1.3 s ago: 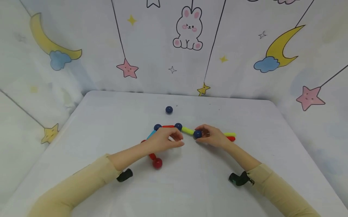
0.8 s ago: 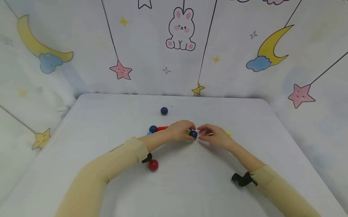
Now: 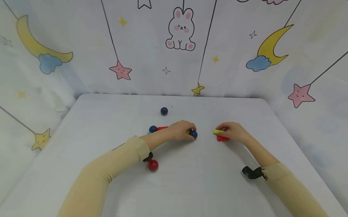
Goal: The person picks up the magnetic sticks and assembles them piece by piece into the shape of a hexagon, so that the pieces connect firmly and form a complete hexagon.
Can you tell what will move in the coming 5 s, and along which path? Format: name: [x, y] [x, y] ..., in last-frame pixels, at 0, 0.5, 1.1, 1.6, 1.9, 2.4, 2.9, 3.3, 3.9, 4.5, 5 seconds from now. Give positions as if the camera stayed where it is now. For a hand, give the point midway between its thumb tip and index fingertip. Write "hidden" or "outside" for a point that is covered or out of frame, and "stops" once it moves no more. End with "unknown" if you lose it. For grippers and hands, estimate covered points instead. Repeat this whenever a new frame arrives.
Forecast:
magnetic stick and ball chain: [162, 128] [161, 128] [158, 128] [156, 128] [154, 128] [152, 128] stops
yellow-green magnetic stick: [219, 132] [203, 136] [198, 136] [195, 137] [194, 136] [191, 136] [191, 136] [192, 136] [192, 134] [194, 134] [195, 134]
dark blue magnetic ball: [164, 111] [164, 111] [164, 111] [164, 111] [164, 111] [164, 111] [171, 114] [194, 126] [202, 136] stops
left hand: [196, 135] [195, 135] [194, 135] [192, 137] [190, 137] [188, 136] [188, 136] [189, 136] [189, 135] [198, 136] [201, 136]
right hand: [218, 132] [203, 136] [198, 137] [194, 133] [189, 120] [169, 110] [173, 114] [195, 126] [203, 137] [203, 137] [218, 135]

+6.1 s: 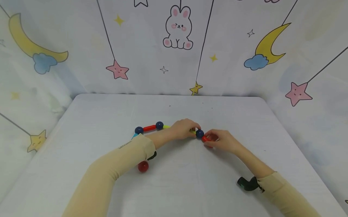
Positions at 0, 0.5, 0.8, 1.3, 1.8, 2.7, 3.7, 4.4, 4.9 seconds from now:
yellow-green magnetic stick: [193, 132] [191, 132] [188, 131] [187, 131] [186, 133] [181, 137] [176, 141] stops
dark blue magnetic ball: [200, 134] [198, 135] [197, 134] [198, 135] [196, 136] hidden [183, 154] stops
red magnetic stick: [207, 140] [204, 144] [203, 144] [202, 145] [198, 147] [184, 154] [174, 160] stops
left hand: [200, 134] [197, 133] [175, 145] [144, 167] [144, 165] [154, 166] [164, 166] [153, 129] [156, 123]
right hand: [206, 141] [205, 139] [204, 140] [203, 144] [200, 146] [186, 154] [176, 160] [179, 142] [176, 138]

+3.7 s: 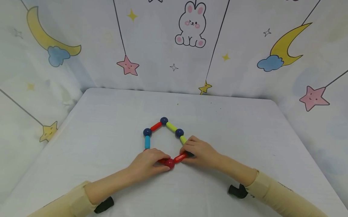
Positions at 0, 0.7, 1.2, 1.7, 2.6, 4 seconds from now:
magnetic stick and ball chain: [156, 127] [157, 126] [157, 127] [164, 129] [170, 128] [171, 126]
yellow-green magnetic stick: [183, 140] [184, 141] [184, 141] [196, 139] [201, 130] [202, 129]
dark blue magnetic ball: [190, 154] [191, 153] [191, 153] [202, 146] [206, 137] [208, 136]
red magnetic stick: [180, 159] [181, 158] [181, 158] [194, 153] [200, 146] [203, 145]
left hand: [170, 165] [161, 126] [164, 121] [170, 121] [175, 120] [170, 135]
right hand: [183, 159] [186, 142] [183, 137] [191, 130] [197, 122] [204, 134]

